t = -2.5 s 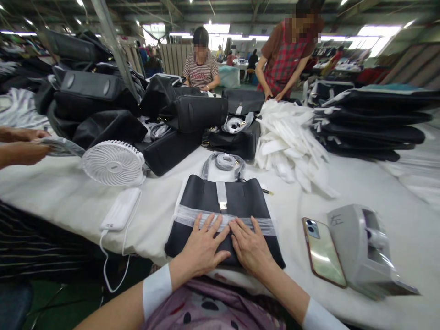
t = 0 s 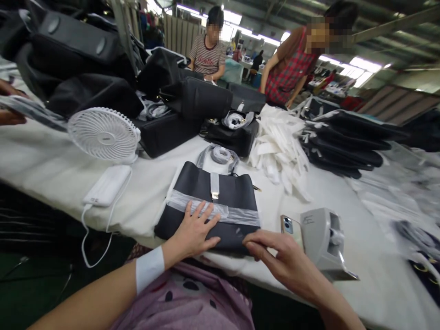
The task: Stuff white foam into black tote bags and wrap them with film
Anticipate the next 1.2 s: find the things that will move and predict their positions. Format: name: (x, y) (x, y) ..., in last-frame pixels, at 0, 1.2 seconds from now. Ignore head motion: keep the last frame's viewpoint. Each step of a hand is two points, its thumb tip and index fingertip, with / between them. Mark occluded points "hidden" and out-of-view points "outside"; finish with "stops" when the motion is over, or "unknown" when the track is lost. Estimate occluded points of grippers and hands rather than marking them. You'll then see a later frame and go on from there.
right hand: (250, 239)/(246, 245) (225, 207)/(232, 215)

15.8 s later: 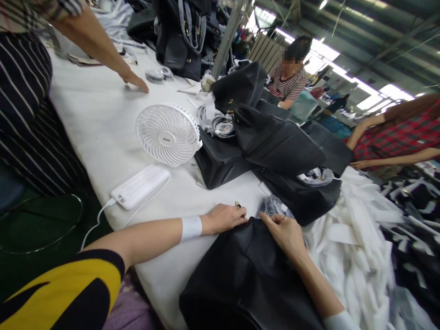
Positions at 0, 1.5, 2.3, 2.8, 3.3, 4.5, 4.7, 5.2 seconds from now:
black tote bag with wrapped handles: (247, 280) (261, 314) outside (243, 315) (239, 304) (240, 297) (236, 292) (243, 306)
left hand: (247, 220)/(242, 218) (227, 250)/(238, 241) unknown
right hand: (261, 211)/(271, 229) (254, 277)/(271, 293) (237, 266)/(236, 276) outside outside/(335, 326) outside outside outside

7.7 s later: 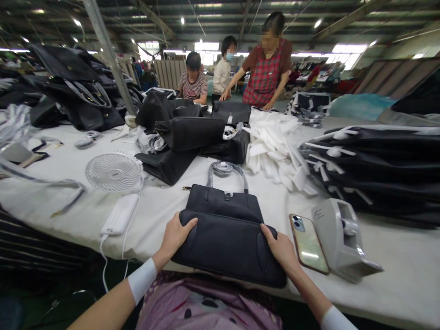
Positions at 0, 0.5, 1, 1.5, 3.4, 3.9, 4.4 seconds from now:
black tote bag with wrapped handles: (227, 234) (227, 237) (226, 237) (228, 242) (240, 205) (240, 205) (220, 234)
left hand: (194, 217)/(185, 216) (237, 236)/(232, 216) stops
right hand: (262, 224)/(267, 237) (269, 221)/(269, 228) (246, 194)/(247, 201) (249, 192)/(253, 191) unknown

